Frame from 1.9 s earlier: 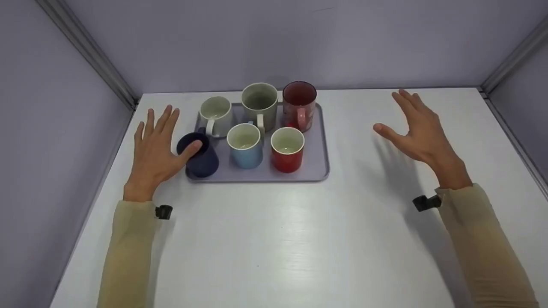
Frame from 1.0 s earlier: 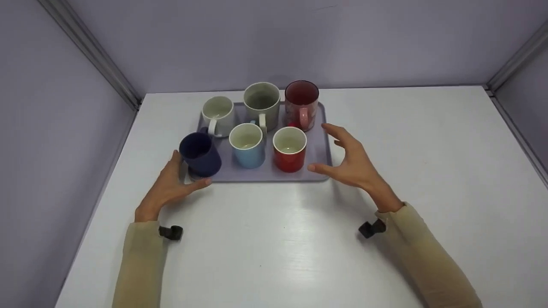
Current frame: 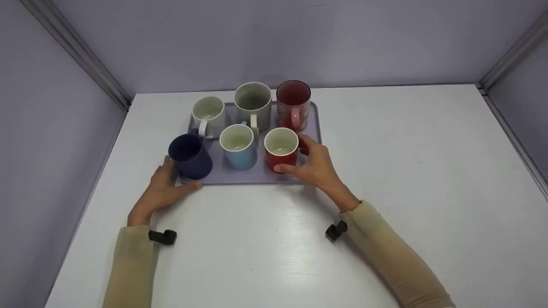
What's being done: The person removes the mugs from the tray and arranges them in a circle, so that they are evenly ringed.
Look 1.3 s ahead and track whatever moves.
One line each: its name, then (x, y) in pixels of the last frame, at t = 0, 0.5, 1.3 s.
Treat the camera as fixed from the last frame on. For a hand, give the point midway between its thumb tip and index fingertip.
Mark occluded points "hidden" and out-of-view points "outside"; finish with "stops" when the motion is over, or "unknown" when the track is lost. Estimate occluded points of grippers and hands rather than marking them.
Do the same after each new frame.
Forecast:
red mug with white interior: (282, 150) (281, 150) (290, 138)
right hand: (282, 150) (279, 149) (288, 138)

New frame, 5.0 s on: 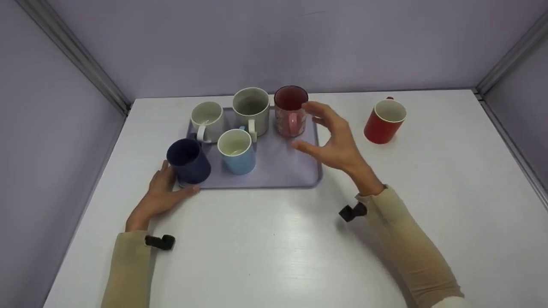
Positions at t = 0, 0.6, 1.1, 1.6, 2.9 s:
right hand: (299, 124) (255, 153) (246, 155) (240, 155) (240, 148)

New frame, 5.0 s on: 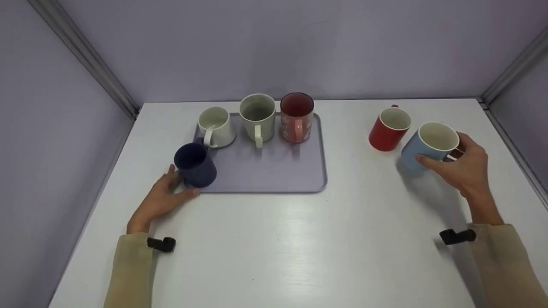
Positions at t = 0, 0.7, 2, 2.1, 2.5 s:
light blue mug: (429, 147) (418, 153) (419, 147) stops
right hand: (430, 145) (419, 150) (428, 125) (416, 120) (334, 121)

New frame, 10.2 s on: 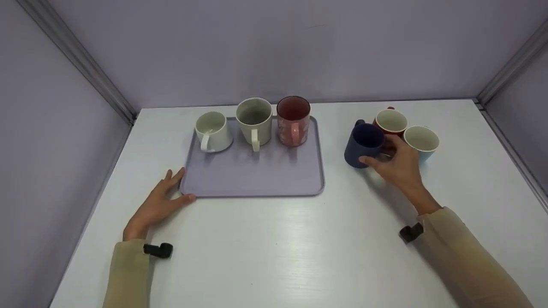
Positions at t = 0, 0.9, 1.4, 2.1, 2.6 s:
right hand: (368, 149) (372, 143) (322, 136) (292, 133) (291, 136)

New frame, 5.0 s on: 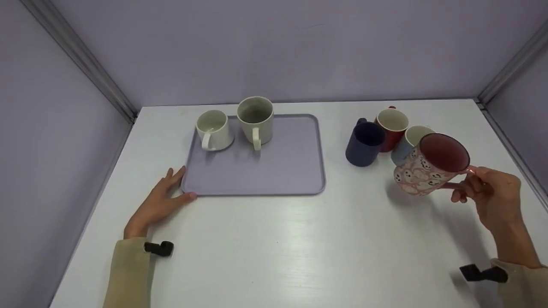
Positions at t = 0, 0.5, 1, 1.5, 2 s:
right hand: (466, 174) (463, 179) (455, 183) (458, 184) (467, 154)

